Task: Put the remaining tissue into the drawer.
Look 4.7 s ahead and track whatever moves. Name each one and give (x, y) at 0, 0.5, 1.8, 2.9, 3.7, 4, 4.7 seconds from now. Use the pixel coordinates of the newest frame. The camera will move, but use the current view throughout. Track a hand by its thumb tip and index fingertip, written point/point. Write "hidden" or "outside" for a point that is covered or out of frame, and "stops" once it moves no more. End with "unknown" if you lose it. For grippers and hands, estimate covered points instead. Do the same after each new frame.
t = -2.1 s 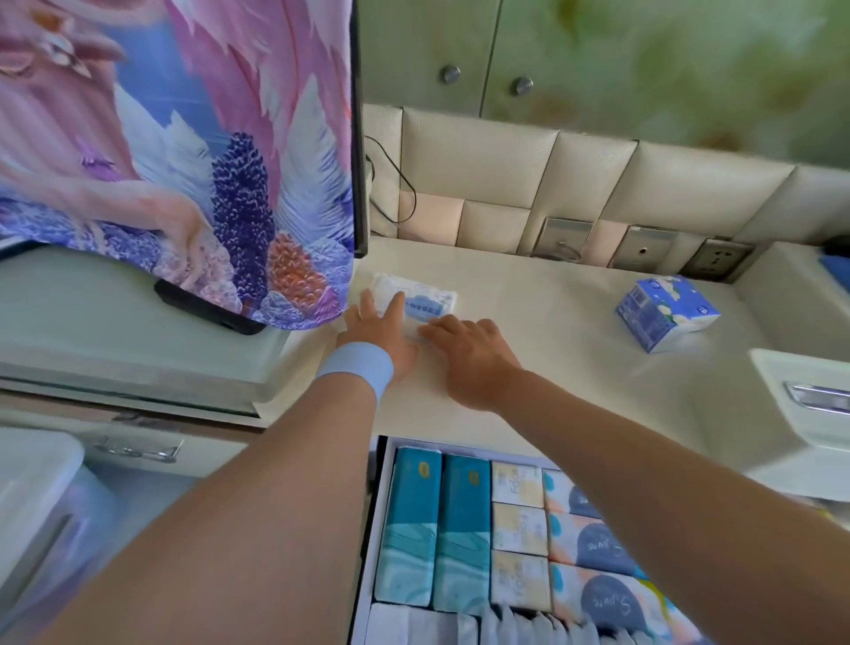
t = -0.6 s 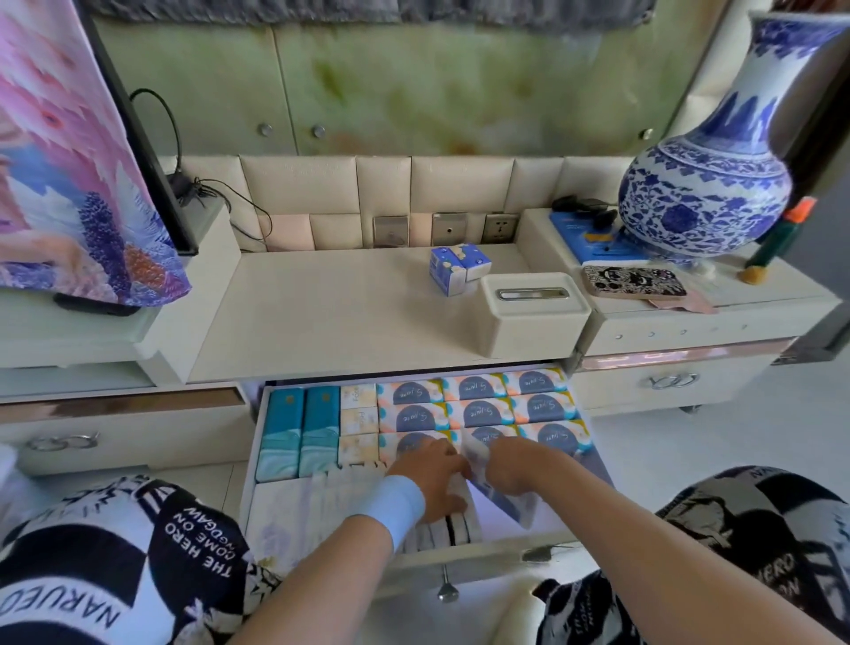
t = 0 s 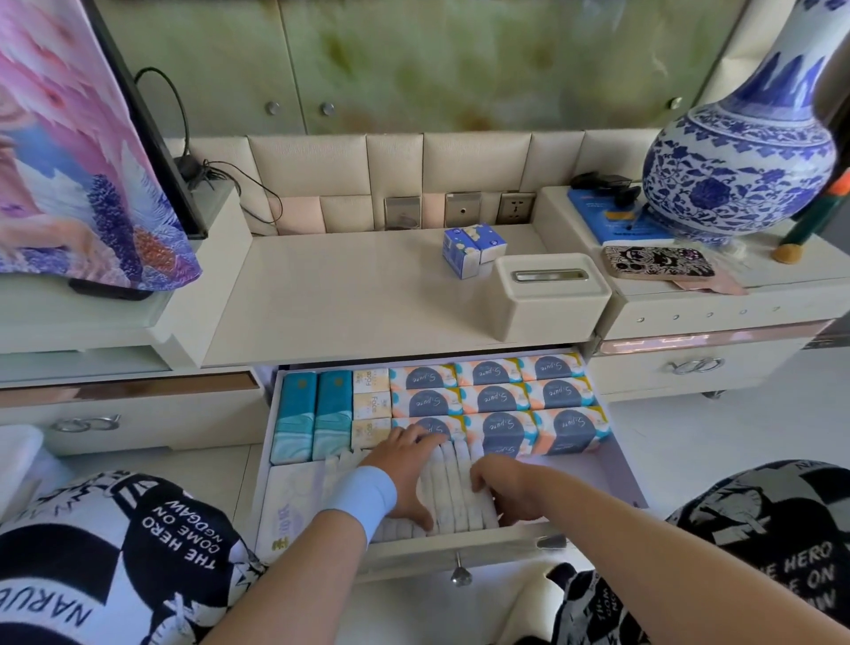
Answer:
small blue floral tissue pack: (461, 253) (461, 253) (461, 253) (411, 289) (395, 346) (417, 357) (458, 419)
small blue floral tissue pack: (487, 243) (487, 243) (480, 232) (428, 260) (442, 325) (478, 350) (522, 471)
left hand: (432, 523)/(443, 431) (459, 465)/(475, 437) (437, 271)/(435, 244) (392, 291)/(393, 274) (392, 374)/(389, 324) (433, 379)/(402, 354) (475, 427)/(462, 392)
right hand: (484, 491)/(474, 495) (469, 492)/(472, 468) (461, 259)/(477, 236) (434, 279)/(446, 252) (448, 336)/(449, 294) (509, 376)/(493, 325) (540, 463)/(512, 438)

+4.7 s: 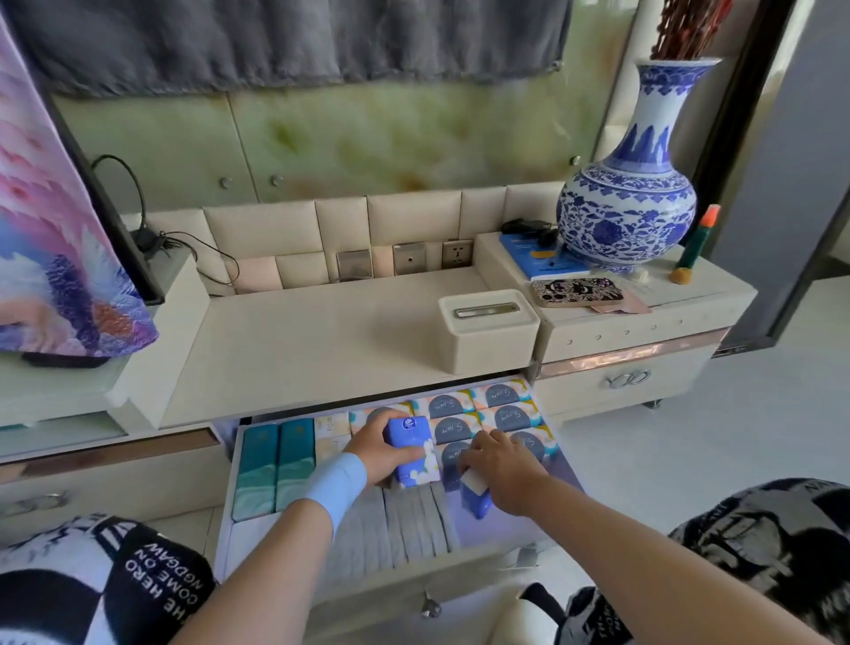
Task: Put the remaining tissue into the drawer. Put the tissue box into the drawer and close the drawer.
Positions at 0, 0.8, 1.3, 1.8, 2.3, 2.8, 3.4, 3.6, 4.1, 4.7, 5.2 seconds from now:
small blue floral tissue pack: (413, 450) (426, 425) (461, 497) (453, 480) (442, 478) (449, 462) stops
small blue floral tissue pack: (475, 492) (456, 494) (497, 497) (466, 530) stops
cream plastic tissue box: (487, 330) (487, 330) (487, 330) (487, 330) (487, 330) (487, 330) (485, 327) (486, 328) (474, 379) (504, 432) (519, 479)
left hand: (424, 454)/(412, 423) (437, 433)/(417, 412) (454, 501)/(476, 481) (431, 492)/(451, 460) (444, 519)/(449, 477) (450, 466)/(450, 446) (471, 347)/(449, 325) (471, 346)/(462, 330) (451, 387)/(425, 362) (459, 517)/(473, 495) (439, 521)/(460, 503)
right hand: (491, 483)/(464, 462) (456, 418)/(459, 443) (480, 480)/(500, 489) (468, 522)/(471, 495) (473, 516)/(460, 519) (479, 446)/(467, 436) (490, 363)/(480, 307) (496, 359)/(483, 317) (479, 405)/(472, 368) (539, 466)/(523, 420) (551, 501)/(520, 451)

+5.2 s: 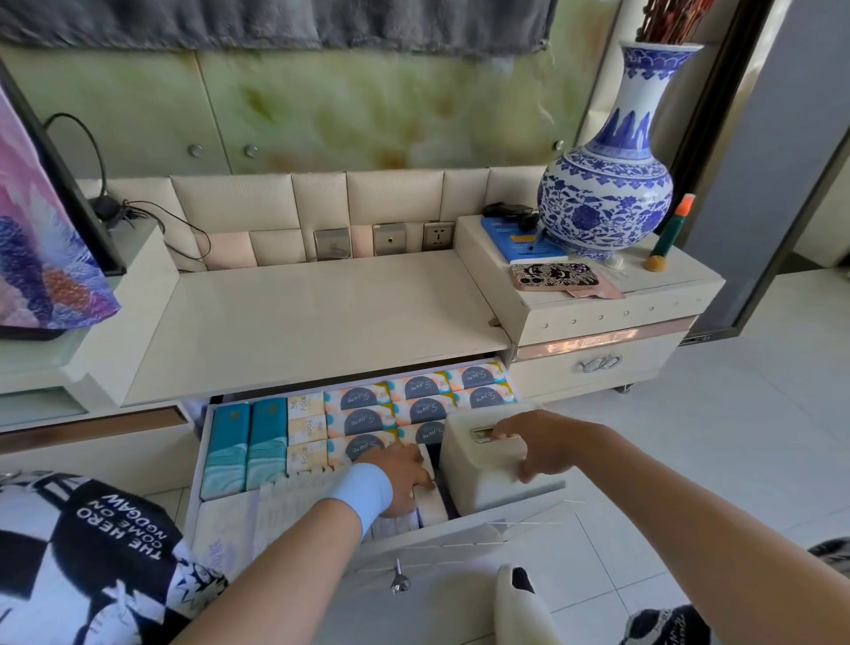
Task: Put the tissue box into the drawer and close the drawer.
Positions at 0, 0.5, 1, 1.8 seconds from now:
cream drawer with crystal knob: (375, 465) (375, 465) (375, 465) (364, 426)
left hand: (412, 497)/(434, 480) (451, 492)/(453, 457) (415, 553)/(422, 477) (328, 465)/(319, 490)
right hand: (521, 478)/(494, 429) (495, 487)/(476, 469) (453, 537)/(437, 468) (442, 443)/(449, 463)

